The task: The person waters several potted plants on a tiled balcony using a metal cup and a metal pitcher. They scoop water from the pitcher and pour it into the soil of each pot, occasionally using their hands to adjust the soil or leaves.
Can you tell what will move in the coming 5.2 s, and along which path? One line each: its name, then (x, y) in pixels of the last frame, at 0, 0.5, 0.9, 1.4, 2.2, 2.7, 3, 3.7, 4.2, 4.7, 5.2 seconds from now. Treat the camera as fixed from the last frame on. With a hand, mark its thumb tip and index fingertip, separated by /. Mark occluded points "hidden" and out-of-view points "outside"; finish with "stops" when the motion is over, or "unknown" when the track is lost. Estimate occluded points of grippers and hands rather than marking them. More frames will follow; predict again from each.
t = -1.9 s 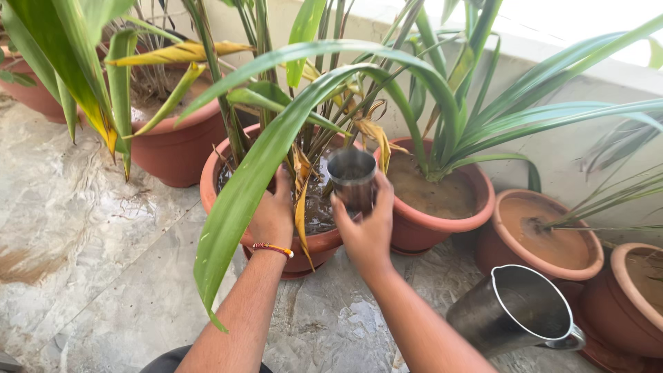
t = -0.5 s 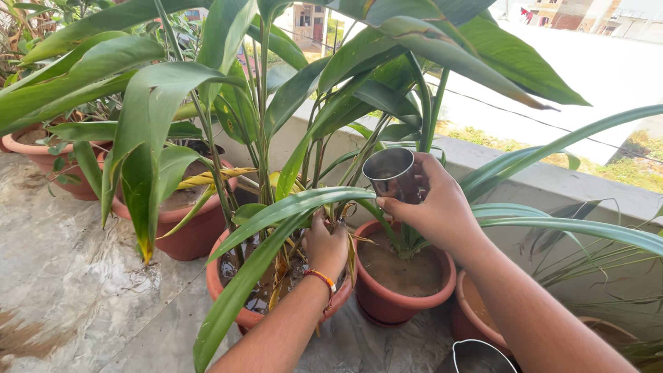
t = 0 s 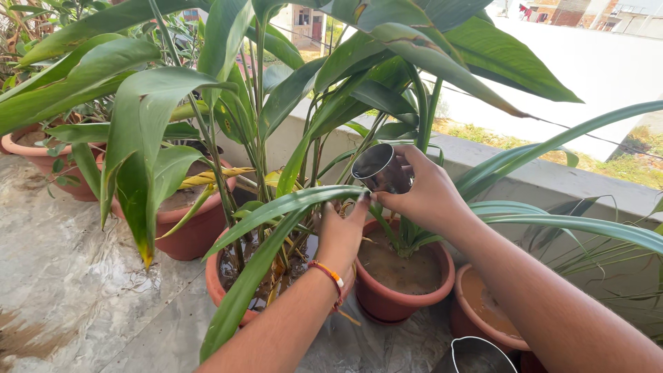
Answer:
small steel cup: (380, 171) (365, 160) (349, 146) (339, 140) (332, 136) (330, 138) (325, 139) (353, 142) (357, 146) (352, 149) (349, 152)
left hand: (367, 196)/(342, 199) (341, 214)/(337, 205) (311, 189)/(312, 188) (310, 189)/(304, 191) (307, 181)/(312, 188) (302, 180)/(311, 187) (302, 182)/(313, 189) (319, 202)/(316, 190) (311, 202)/(309, 201) (322, 206)/(318, 205) (322, 210)/(305, 204)
right hand: (376, 199)/(391, 150) (362, 189)/(379, 139) (346, 176)/(361, 128) (337, 168)/(352, 122) (329, 165)/(345, 121) (327, 167)/(340, 123) (324, 166)/(336, 121) (346, 167)/(366, 128) (356, 171)/(372, 125) (352, 174)/(362, 133) (349, 175)/(359, 132)

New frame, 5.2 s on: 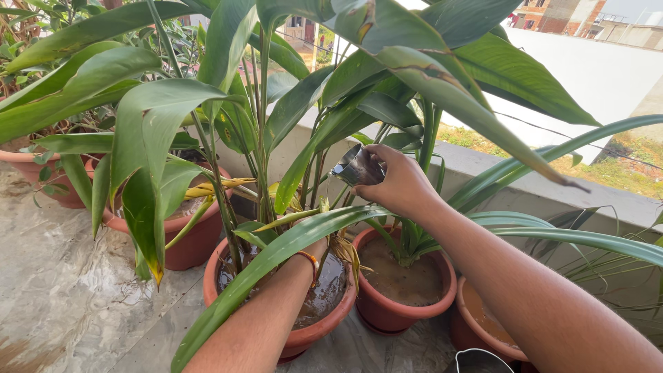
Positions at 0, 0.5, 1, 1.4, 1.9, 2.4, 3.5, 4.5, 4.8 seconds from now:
small steel cup: (356, 168) (359, 166) (360, 171) (338, 175) (308, 167) (288, 167) (295, 173) (274, 170) (270, 165)
left hand: (323, 220)/(306, 213) (326, 213)/(313, 210) (292, 218)/(285, 215) (292, 231)/(292, 236) (262, 201)/(257, 195) (256, 202)/(255, 203) (266, 219)/(261, 203) (255, 213)/(262, 227) (257, 212)/(260, 223)
right hand: (357, 192)/(367, 146) (357, 188)/(371, 150) (356, 197)/(370, 151) (337, 203)/(348, 154) (307, 198)/(317, 142) (286, 198)/(295, 141) (291, 200)/(306, 150) (271, 204)/(288, 140) (266, 199)/(282, 139)

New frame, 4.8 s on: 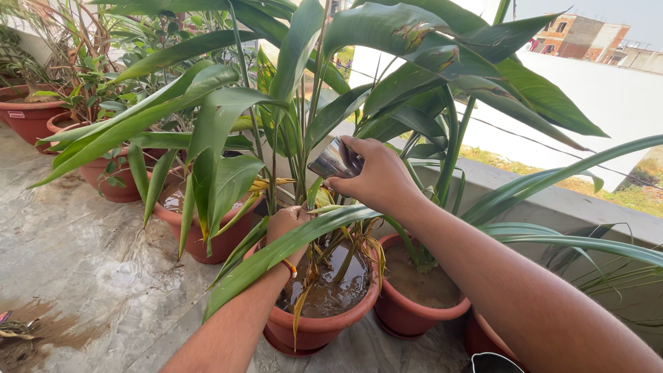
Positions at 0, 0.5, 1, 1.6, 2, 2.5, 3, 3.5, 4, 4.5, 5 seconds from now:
small steel cup: (334, 161) (340, 160) (352, 175) (412, 232) (414, 316) (385, 369) hidden hidden hidden outside outside
large terracotta pot with broad-leaved plant: (313, 285) (313, 285) (313, 285) (313, 285) (313, 285) (313, 285) (313, 285) (318, 280) (320, 275) (317, 251) (314, 245)
left hand: (310, 204)/(310, 215) (317, 211)/(313, 210) (315, 216)/(309, 210) (358, 266)/(358, 260) (353, 315)/(357, 301) (352, 318)/(358, 301) (346, 319)/(338, 293) (343, 322)/(317, 291) (342, 322)/(318, 288) (330, 295)/(312, 263) (322, 280)/(307, 251)
right hand: (330, 187)/(344, 141) (336, 182)/(351, 142) (347, 192)/(363, 154) (399, 246)/(417, 200) (400, 330)/(422, 291) outside/(396, 355) (360, 328)/(378, 292) (347, 324)/(350, 294) (345, 322)/(349, 295) (337, 297)/(341, 268) (330, 283)/(332, 256)

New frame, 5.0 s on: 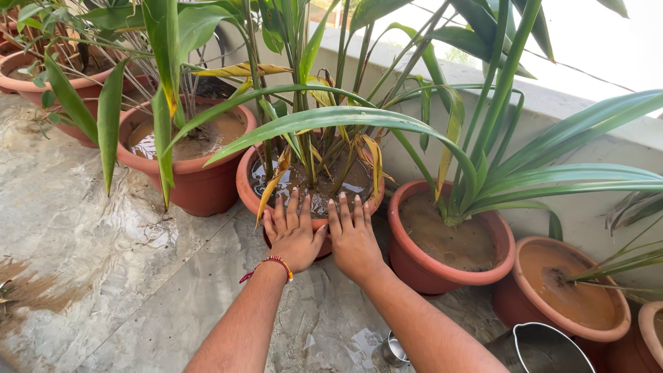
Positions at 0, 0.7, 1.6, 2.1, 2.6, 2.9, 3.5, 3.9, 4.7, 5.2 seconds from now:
small steel cup: (396, 348) (396, 348) outside outside outside outside outside outside outside outside
large terracotta pot with broad-leaved plant: (310, 189) (308, 182) (402, 252) stops
left hand: (322, 230)/(305, 196) (324, 215)/(305, 186) (443, 328)/(438, 300) (524, 333)/(490, 297) outside/(628, 347) outside/(616, 363) outside outside outside/(597, 364) outside
right hand: (332, 233)/(334, 202) (329, 220)/(328, 189) (433, 365)/(439, 328) outside/(629, 353) outside outside outside outside outside outside

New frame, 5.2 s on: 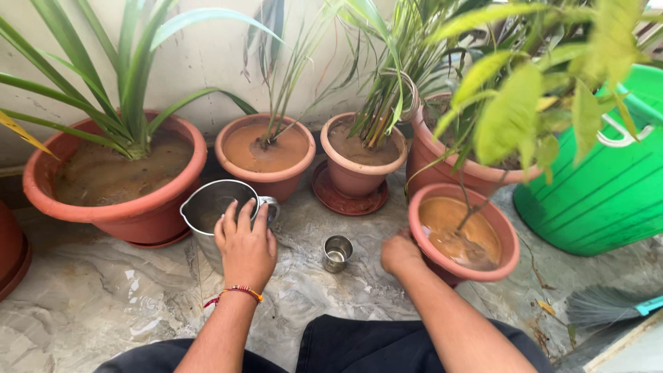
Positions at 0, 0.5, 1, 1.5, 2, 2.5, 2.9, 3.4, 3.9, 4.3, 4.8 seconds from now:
small steel cup: (337, 254) (337, 254) (338, 251) (334, 235) (309, 242) (316, 250) (359, 239) (411, 217) (404, 210) (399, 209) (400, 207)
pale terracotta pot with thin palm-like plant: (362, 153) (362, 153) (361, 154) (362, 157) (356, 195) (355, 222) stops
small terracotta pot with leafy sapling: (462, 236) (511, 252) stops
left hand: (268, 232)/(263, 206) (273, 229)/(270, 204) (339, 276)/(327, 232) (342, 253)/(323, 219) (320, 256)/(294, 219) (330, 265)/(301, 222) (373, 261)/(346, 211) (365, 216)/(364, 192) (364, 210)/(360, 207) stops
right hand: (391, 253)/(395, 248) (398, 213)/(402, 204) (363, 174)/(360, 172) (363, 185)/(361, 181) (362, 233)/(359, 225) (364, 270)/(363, 259) (361, 273)/(367, 235) (398, 235)/(429, 205) (396, 229)/(420, 196) (392, 227)/(415, 192) (389, 224)/(415, 191)

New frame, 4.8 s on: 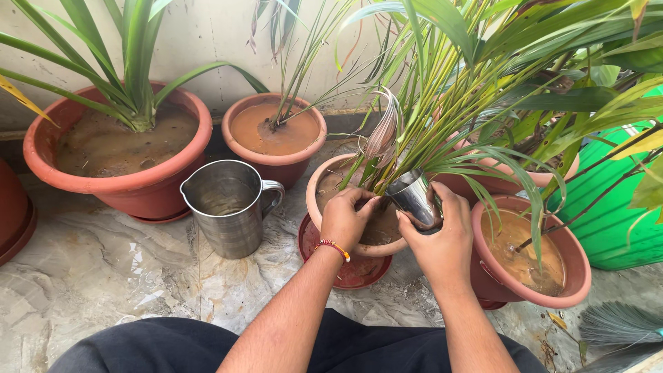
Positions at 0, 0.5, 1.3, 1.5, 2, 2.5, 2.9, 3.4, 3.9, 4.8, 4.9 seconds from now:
small steel cup: (415, 200) (422, 202) (443, 204) (442, 203) (435, 200) (433, 200) (433, 204) (431, 205) (429, 201) (412, 205) (397, 211)
left hand: (376, 201)/(372, 197) (367, 210)/(371, 197) (388, 204)/(373, 187) (387, 204)/(372, 187) (391, 206)/(371, 188) (379, 210)/(373, 187) (382, 198)/(373, 189) (382, 199)/(373, 189) (382, 201)/(373, 188) (352, 211)/(352, 200) (349, 219)/(350, 201)
right hand: (402, 217)/(434, 184) (403, 217)/(436, 193) (430, 221)/(463, 192) (428, 220)/(461, 192) (422, 216)/(455, 188) (415, 213)/(450, 192) (417, 221)/(451, 199) (414, 218)/(449, 194) (410, 212)/(447, 189) (397, 216)/(426, 201) (383, 224)/(408, 207)

